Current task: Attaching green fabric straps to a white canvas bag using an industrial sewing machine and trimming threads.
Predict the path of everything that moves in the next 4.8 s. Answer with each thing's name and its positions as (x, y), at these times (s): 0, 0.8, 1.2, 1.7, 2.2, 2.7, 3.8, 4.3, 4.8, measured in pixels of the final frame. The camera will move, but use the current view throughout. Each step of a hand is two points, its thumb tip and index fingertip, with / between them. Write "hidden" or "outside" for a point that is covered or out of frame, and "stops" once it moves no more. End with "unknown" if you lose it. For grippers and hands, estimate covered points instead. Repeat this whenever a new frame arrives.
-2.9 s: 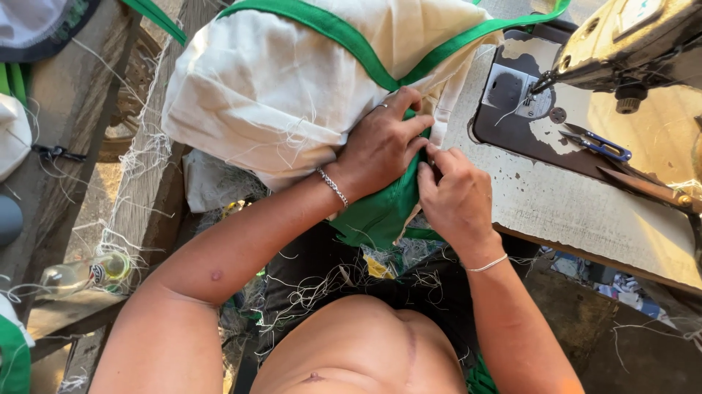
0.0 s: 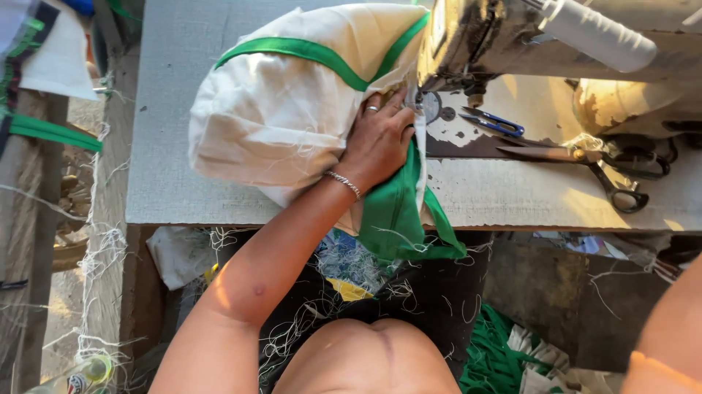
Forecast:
white canvas bag with green straps: (318, 115) (324, 102) (318, 107) (317, 105) (323, 99) (328, 101) (325, 123) (323, 118) (326, 116)
left hand: (414, 130)/(410, 121) (413, 136)/(413, 125) (418, 135)/(420, 126) (419, 123)/(422, 119) (413, 155)/(416, 141) (391, 196)/(415, 179) (409, 213)/(417, 170) (413, 180)/(402, 127) (412, 156)/(418, 132)
right hand: (659, 159)/outside (409, 162)/(416, 142) (425, 108)/(424, 101) (442, 104)/(433, 114) (439, 192)/(453, 202) (382, 254)/(398, 232) (427, 223)/(429, 208) (424, 224)/(430, 190) (423, 225)/(429, 192)

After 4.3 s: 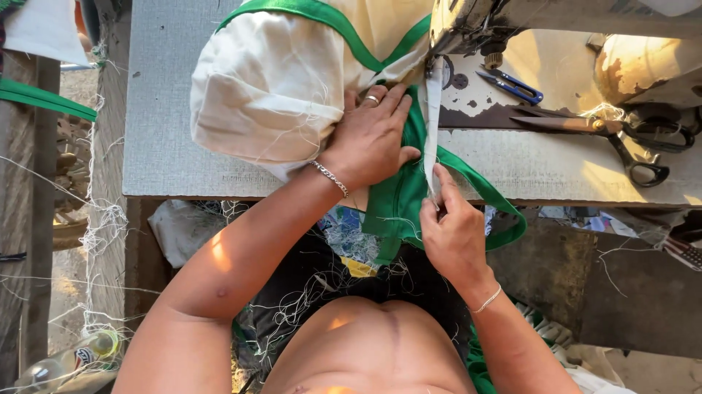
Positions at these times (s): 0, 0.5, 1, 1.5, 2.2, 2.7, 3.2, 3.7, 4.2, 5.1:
left hand: (418, 155)/(406, 98) (417, 129)/(424, 103) (409, 88)/(430, 91) (415, 113)/(413, 107) (413, 126)/(428, 100) (417, 118)/(419, 99) (415, 144)/(416, 110) (424, 144)/(426, 112) (427, 126)/(429, 91) (434, 136)/(431, 99)
right hand: (429, 201)/(435, 165) (428, 201)/(434, 167) (426, 200)/(432, 165) (435, 169)/(446, 148) (420, 168)/(430, 131) (418, 178)/(416, 155) (414, 179)/(414, 155) (422, 177)/(409, 166) (405, 194)/(405, 175) (437, 148)/(442, 131)

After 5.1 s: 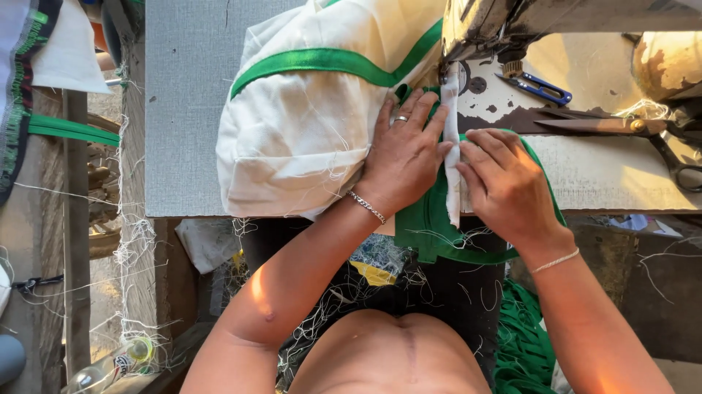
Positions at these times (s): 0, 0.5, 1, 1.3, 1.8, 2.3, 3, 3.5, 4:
white canvas bag with green straps: (340, 115) (335, 114) (338, 119) (336, 119) (339, 117) (344, 96) (330, 92) (310, 100) (345, 176)
left hand: (451, 146)/(446, 107) (433, 149)/(439, 111) (434, 143)/(441, 116) (433, 143)/(442, 121) (431, 143)/(442, 120) (432, 125)/(443, 100) (388, 147)/(407, 135) (361, 159)/(345, 149) (443, 349)/(448, 345)
right hand: (453, 162)/(458, 144) (430, 195)/(429, 169) (430, 203)/(433, 170) (431, 203)/(430, 172) (429, 201)/(436, 172) (433, 183)/(436, 148) (408, 270)/(441, 221) (468, 238)/(462, 233) (400, 316)/(389, 277)

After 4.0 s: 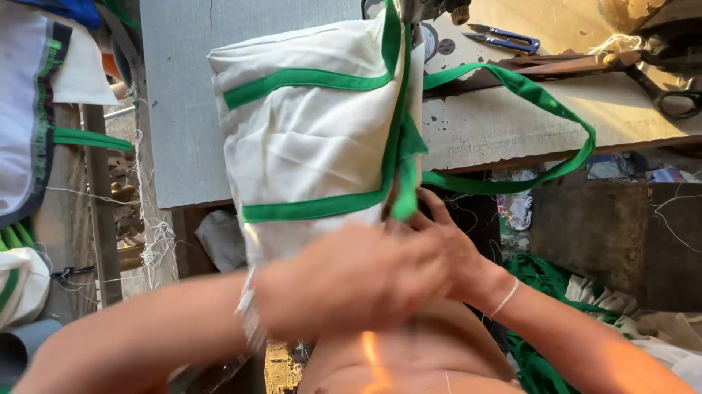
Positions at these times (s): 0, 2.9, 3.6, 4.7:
white canvas bag with green straps: (318, 137) (304, 116) (309, 125) (308, 120)
left hand: (421, 280)/(427, 278) (373, 167)/(402, 147) (380, 181)/(413, 165) (418, 212)/(397, 197)

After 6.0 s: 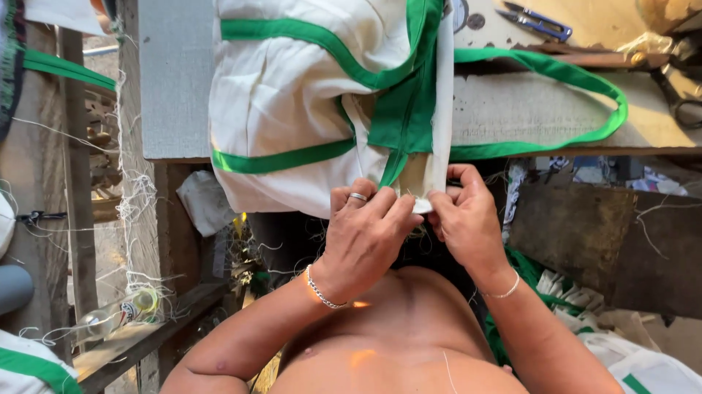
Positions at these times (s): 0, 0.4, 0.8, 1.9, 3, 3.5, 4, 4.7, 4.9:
white canvas bag with green straps: (332, 98) (330, 104) (327, 110) (344, 92) (336, 84) (334, 92) (338, 92) (331, 94) (331, 96)
left hand: (420, 214)/(406, 211) (422, 229)/(404, 231) (408, 218)/(402, 216) (431, 162)/(436, 118) (421, 151)/(429, 80) (421, 162)/(432, 95) (410, 181)/(441, 165) (405, 188)/(430, 161) (402, 186)/(432, 162)
right hand: (433, 194)/(435, 179) (419, 205)/(409, 201) (421, 198)/(425, 200) (430, 228)/(427, 226) (427, 231)/(419, 229) (429, 233)/(420, 228) (419, 230)/(415, 223) stops

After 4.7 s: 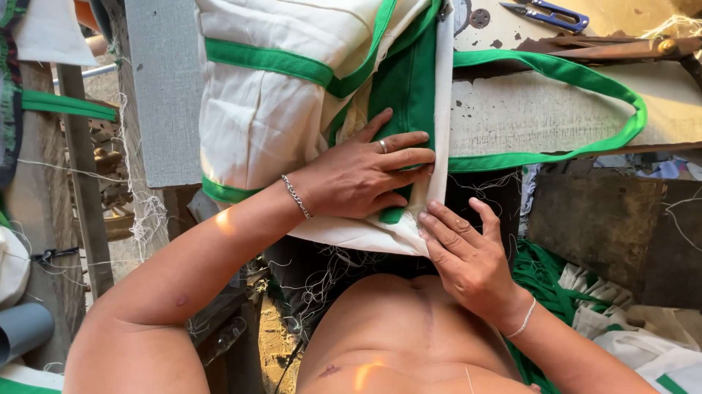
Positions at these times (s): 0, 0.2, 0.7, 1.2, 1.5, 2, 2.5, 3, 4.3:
white canvas bag with green straps: (324, 109) (324, 110) (330, 114) (336, 107) (334, 96) (339, 79) (333, 86) (335, 88) (334, 31)
left hand: (408, 199)/(432, 171) (405, 197)/(434, 172) (410, 195)/(437, 167) (417, 191)/(440, 160) (419, 184)/(441, 147) (420, 165)/(442, 129) (413, 172)/(435, 135) (414, 173)/(435, 137) (413, 103)/(435, 68)
right hand: (422, 248)/(416, 238) (421, 247)/(418, 236) (441, 246)/(427, 236) (449, 242)/(432, 228) (452, 230)/(435, 216) (454, 211)/(439, 198) (439, 210)/(430, 200) (444, 207)/(435, 198) (444, 135)/(436, 128)

